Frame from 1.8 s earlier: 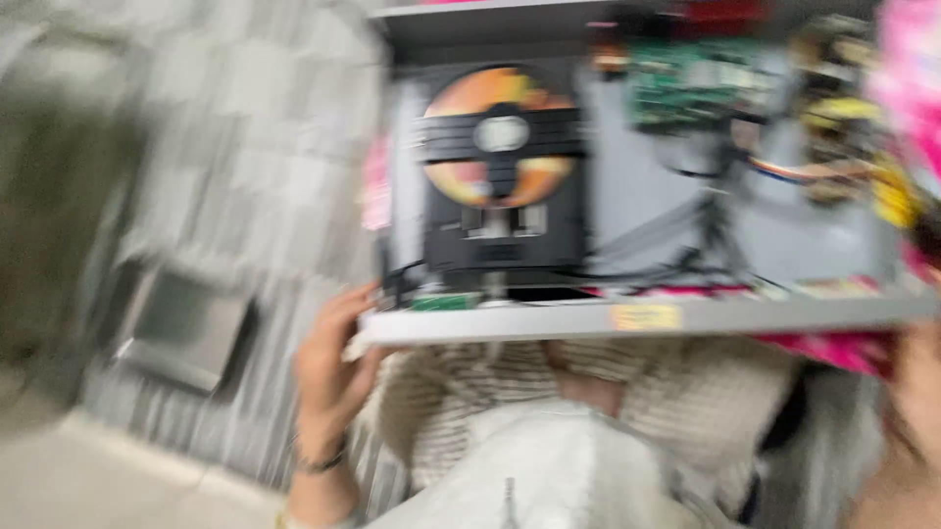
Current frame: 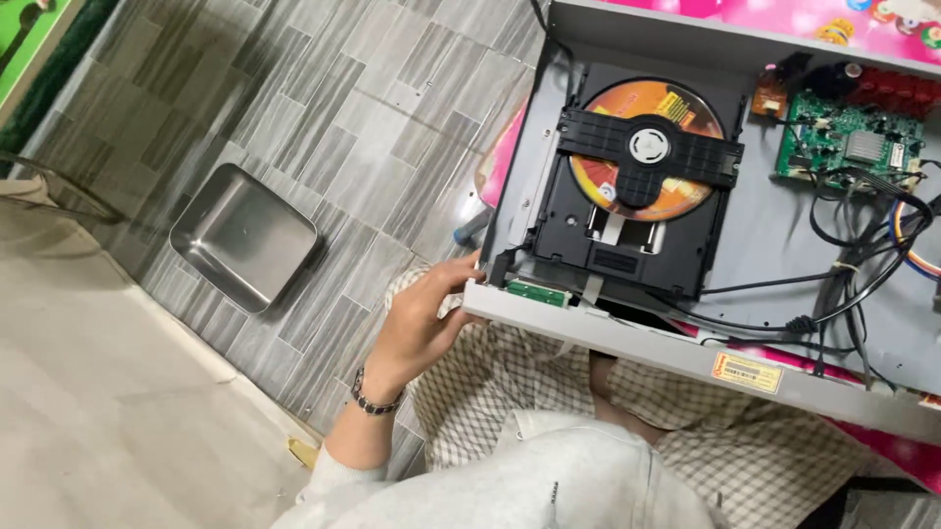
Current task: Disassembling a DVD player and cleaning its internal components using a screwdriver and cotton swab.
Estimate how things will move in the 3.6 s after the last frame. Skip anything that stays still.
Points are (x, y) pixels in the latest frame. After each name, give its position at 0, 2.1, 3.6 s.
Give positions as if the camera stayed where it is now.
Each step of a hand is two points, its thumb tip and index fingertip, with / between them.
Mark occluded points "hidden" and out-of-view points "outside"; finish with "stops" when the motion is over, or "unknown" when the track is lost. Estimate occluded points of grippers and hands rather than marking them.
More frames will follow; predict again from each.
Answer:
silver DVD player: (743, 213) (753, 205) outside
left hand: (487, 310)/(479, 273) (472, 309)/(469, 268) outside
right hand: (833, 243)/(812, 167) outside unknown

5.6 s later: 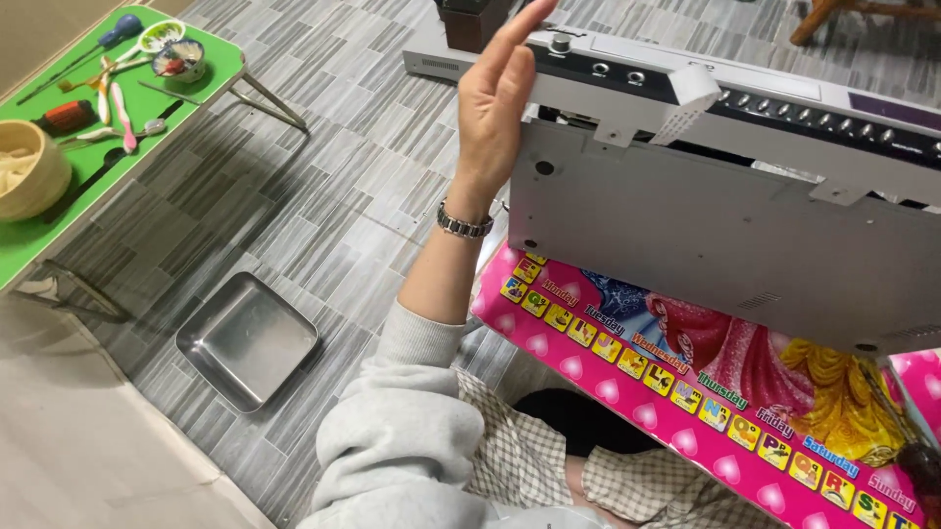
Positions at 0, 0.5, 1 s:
silver DVD player: (728, 191) (744, 188) (778, 180)
left hand: (523, 58)/(541, 7) (497, 67)/(530, 28) (473, 48)/(511, 12)

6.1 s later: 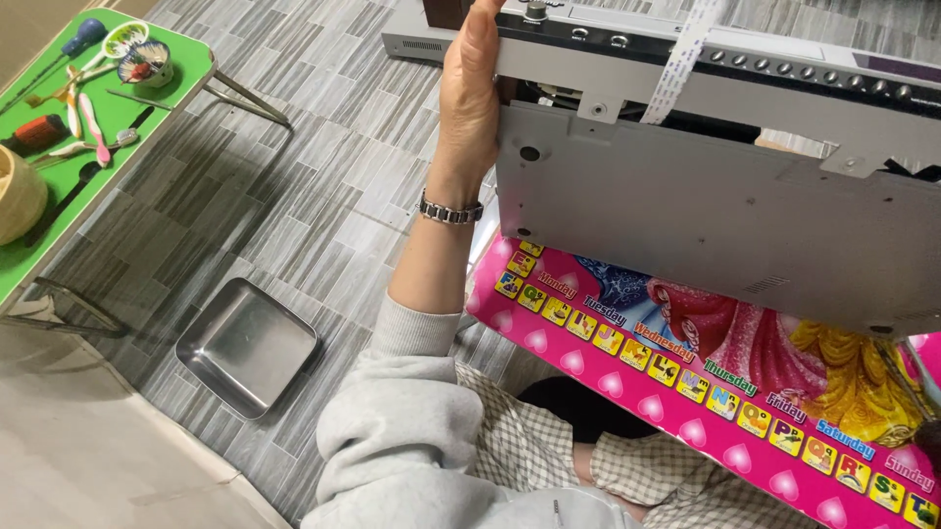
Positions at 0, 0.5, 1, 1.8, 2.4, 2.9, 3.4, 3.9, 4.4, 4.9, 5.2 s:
silver DVD player: (720, 176) (720, 183) (731, 183) (744, 184) (739, 174) (725, 178) (704, 181) (687, 180) (679, 181) (687, 188) (694, 193)
left hand: (474, 27)/outside (498, 65)/outside (533, 53)/(542, 1) (551, 73)/outside (572, 75)/(561, 3) (570, 78)/(572, 23) (544, 66)/(563, 22) (573, 118)/(519, 26) (580, 121)/(505, 32) (560, 140)/(519, 85) (552, 145)/(510, 92)

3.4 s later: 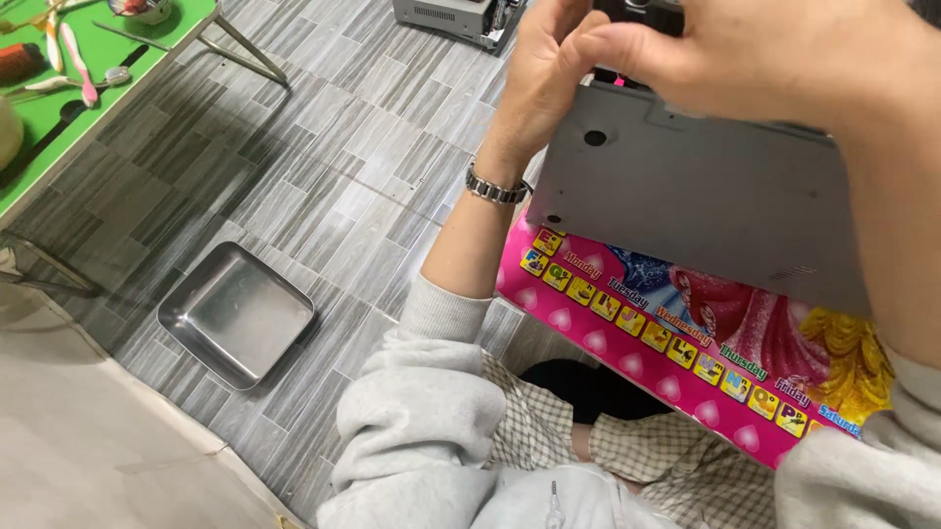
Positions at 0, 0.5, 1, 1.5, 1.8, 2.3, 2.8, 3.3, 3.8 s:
silver DVD player: (750, 169) (737, 165) (730, 166) (733, 174) (739, 180) (774, 195) (759, 194) (759, 192) (749, 200)
left hand: (597, 35)/outside (618, 94)/outside (624, 98)/outside (599, 117)/(564, 54) (589, 122)/(552, 61) (588, 134)/(568, 91) (591, 137)/(569, 94) stops
right hand: (600, 29)/(630, 28) (598, 38)/(611, 17) (589, 52)/(565, 11) (587, 41)/(601, 21) (575, 41)/(588, 13) (588, 50)/(594, 9) (582, 56)/(581, 19) (585, 58)/(576, 27) (586, 74)/(576, 33)

